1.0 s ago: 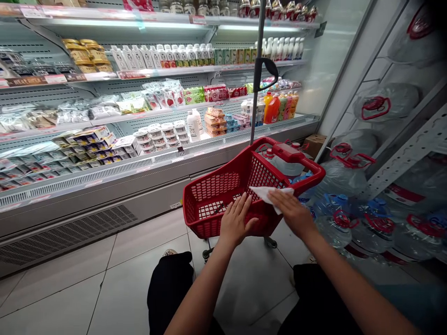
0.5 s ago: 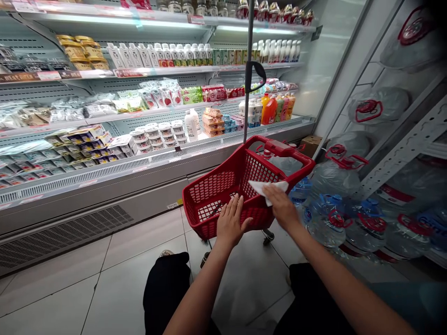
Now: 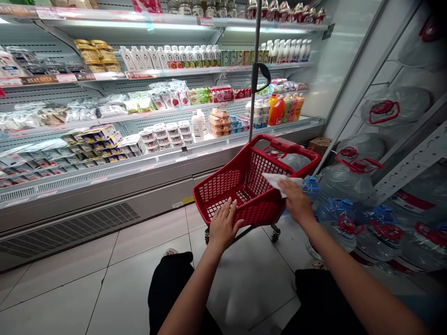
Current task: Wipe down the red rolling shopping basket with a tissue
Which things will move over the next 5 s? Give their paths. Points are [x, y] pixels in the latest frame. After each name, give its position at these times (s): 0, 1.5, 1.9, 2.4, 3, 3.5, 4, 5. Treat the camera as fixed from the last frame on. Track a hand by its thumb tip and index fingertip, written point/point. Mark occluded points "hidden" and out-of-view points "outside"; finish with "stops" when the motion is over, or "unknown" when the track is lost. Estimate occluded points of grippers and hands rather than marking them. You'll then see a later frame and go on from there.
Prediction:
red rolling shopping basket: [250, 184] [237, 184] [237, 187] [239, 185] [238, 185] [241, 187] [246, 185] [245, 185]
white tissue: [279, 181] [247, 198] [251, 196] [252, 213] [254, 210] [273, 221] [268, 229] [263, 236]
left hand: [241, 219]/[236, 200] [241, 234]/[238, 212] [232, 235]/[232, 211] [246, 232]/[243, 209] [230, 224]/[225, 200] [243, 230]/[239, 207] [251, 231]/[249, 208] [247, 227]/[247, 208]
right hand: [288, 198]/[274, 182] [257, 211]/[243, 197] [266, 208]/[250, 196] [263, 227]/[246, 214] [264, 222]/[249, 209] [283, 233]/[266, 219] [273, 243]/[259, 229] [275, 245]/[260, 228]

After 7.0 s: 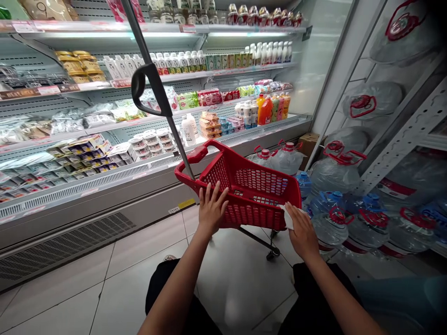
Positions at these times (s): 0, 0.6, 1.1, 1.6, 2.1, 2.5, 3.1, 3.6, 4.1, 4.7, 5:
white tissue: [288, 217] [262, 206] [242, 196] [277, 205] [246, 203] [285, 210] [280, 209] [252, 205] [269, 209] [285, 215] [263, 213]
left hand: [228, 202]/[229, 189] [229, 200]/[231, 185] [243, 206]/[239, 183] [241, 206]/[235, 187] [238, 204]/[230, 185] [237, 205]/[232, 188] [230, 200]/[226, 184] [242, 210]/[240, 193] [244, 208]/[242, 192] [247, 204]/[244, 189] [251, 209]/[249, 194]
right hand: [292, 224]/[285, 204] [263, 219]/[253, 198] [223, 205]/[218, 188] [277, 213]/[267, 195] [244, 210]/[236, 193] [279, 215]/[271, 196] [280, 216]/[270, 197] [250, 210]/[242, 194] [268, 216]/[259, 198] [287, 223]/[277, 203] [261, 218]/[250, 199]

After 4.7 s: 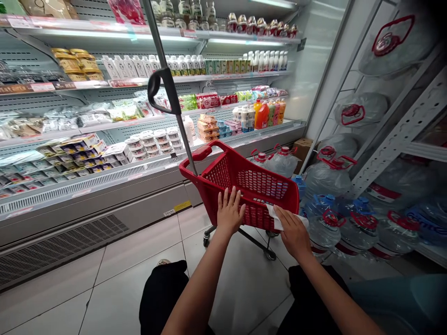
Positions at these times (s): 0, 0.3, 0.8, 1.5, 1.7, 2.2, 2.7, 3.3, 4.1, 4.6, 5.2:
red rolling shopping basket: [241, 188] [242, 189] [237, 188] [233, 186] [234, 185] [232, 188] [229, 191] [228, 191] stops
white tissue: [282, 218] [261, 216] [252, 234] [252, 232] [250, 231] [258, 224] [254, 229] [246, 220] [232, 213] [231, 205] [216, 216]
left hand: [245, 207]/[242, 191] [249, 212]/[247, 197] [239, 210]/[235, 197] [237, 219]/[233, 203] [236, 219]/[231, 203] [234, 213]/[223, 199] [221, 220]/[212, 203] [234, 232]/[225, 211] [225, 217]/[215, 201] [205, 218]/[197, 203] [205, 222]/[196, 205]
right hand: [284, 226]/[275, 205] [259, 221]/[248, 202] [261, 247]/[245, 226] [259, 241]/[247, 223] [255, 240]/[241, 223] [264, 234]/[251, 217] [266, 240]/[249, 225] [254, 228]/[242, 215] [240, 217]/[230, 208] [243, 210]/[229, 202] [236, 219]/[220, 213]

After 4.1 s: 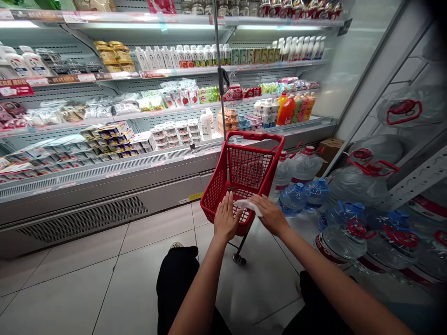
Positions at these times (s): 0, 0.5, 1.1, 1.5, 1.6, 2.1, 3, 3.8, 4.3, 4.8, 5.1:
white tissue: [248, 207] [248, 198] [232, 207] [240, 206] [238, 205] [277, 177] [262, 190] [274, 177] [268, 179] [239, 201] [263, 182]
left hand: [241, 210]/[232, 192] [221, 207]/[214, 193] [222, 211]/[214, 194] [241, 210]/[234, 190] [242, 210]/[236, 190] [237, 208]/[232, 189] [255, 214]/[250, 193] [253, 220]/[248, 198] [237, 212]/[233, 195] [234, 213]/[228, 194] [233, 226]/[233, 204]
right hand: [256, 212]/[246, 201] [260, 205]/[247, 195] [252, 213]/[237, 205] [246, 210]/[236, 199] [242, 212]/[231, 202] [293, 189]/[278, 177] [281, 195]/[265, 187] [288, 187]/[273, 176] [281, 188]/[267, 177] [256, 208]/[241, 199] [277, 191]/[264, 179]

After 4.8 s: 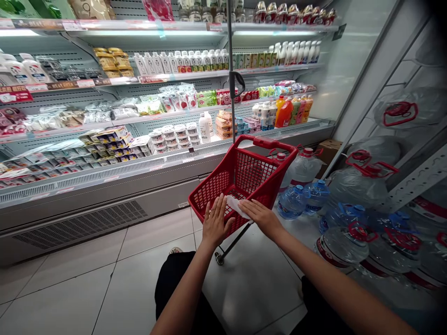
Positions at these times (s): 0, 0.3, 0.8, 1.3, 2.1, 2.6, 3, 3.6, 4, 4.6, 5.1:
red rolling shopping basket: [240, 187] [239, 187] [239, 186] [239, 183] [249, 184] [253, 186] [256, 184] [255, 187] [256, 191] [251, 190] [255, 192]
white tissue: [237, 206] [262, 186] [248, 222] [250, 202] [277, 217] [263, 228] [292, 221] [291, 233] [297, 237] [306, 229] [281, 217]
left hand: [233, 218]/[226, 198] [232, 232]/[232, 209] [252, 233]/[245, 207] [228, 218]/[226, 199] [241, 222]/[242, 202] [245, 228]/[247, 206] [252, 224]/[251, 199] [274, 238]/[270, 211] [270, 224]/[271, 202] [242, 211]/[252, 195] [254, 218]/[264, 197]
right hand: [255, 213]/[239, 203] [276, 195]/[263, 183] [258, 226]/[243, 216] [268, 212]/[253, 201] [296, 235]/[280, 216] [260, 238]/[247, 220] [297, 233]/[287, 212] [294, 243]/[284, 220] [297, 243]/[293, 220] [313, 250]/[306, 223] [281, 229]/[274, 206]

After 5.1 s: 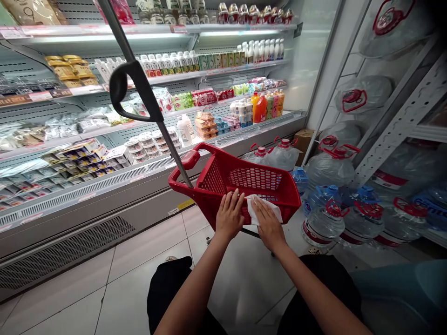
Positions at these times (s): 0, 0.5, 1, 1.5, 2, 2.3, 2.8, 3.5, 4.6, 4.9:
red rolling shopping basket: [236, 190] [238, 190] [238, 191] [241, 190] [242, 190] [237, 189] [235, 189] [227, 187] [226, 182] [229, 182]
white tissue: [262, 209] [270, 201] [260, 203] [243, 201] [244, 206] [265, 205] [246, 206] [259, 210] [254, 218] [251, 228]
left hand: [239, 214]/[244, 193] [236, 209]/[238, 190] [223, 206]/[224, 188] [227, 203]/[223, 183] [231, 209]/[231, 190] [227, 205]/[223, 185] [234, 212]/[231, 192] [233, 215]/[234, 196] [232, 207]/[232, 192] [234, 213]/[235, 198]
right hand: [264, 221]/[254, 200] [269, 211]/[261, 192] [260, 210]/[248, 195] [233, 210]/[223, 195] [245, 216]/[236, 197] [270, 215]/[258, 196] [247, 216]/[235, 196] [261, 220]/[248, 201] [263, 227]/[249, 209] [264, 238]/[246, 222]

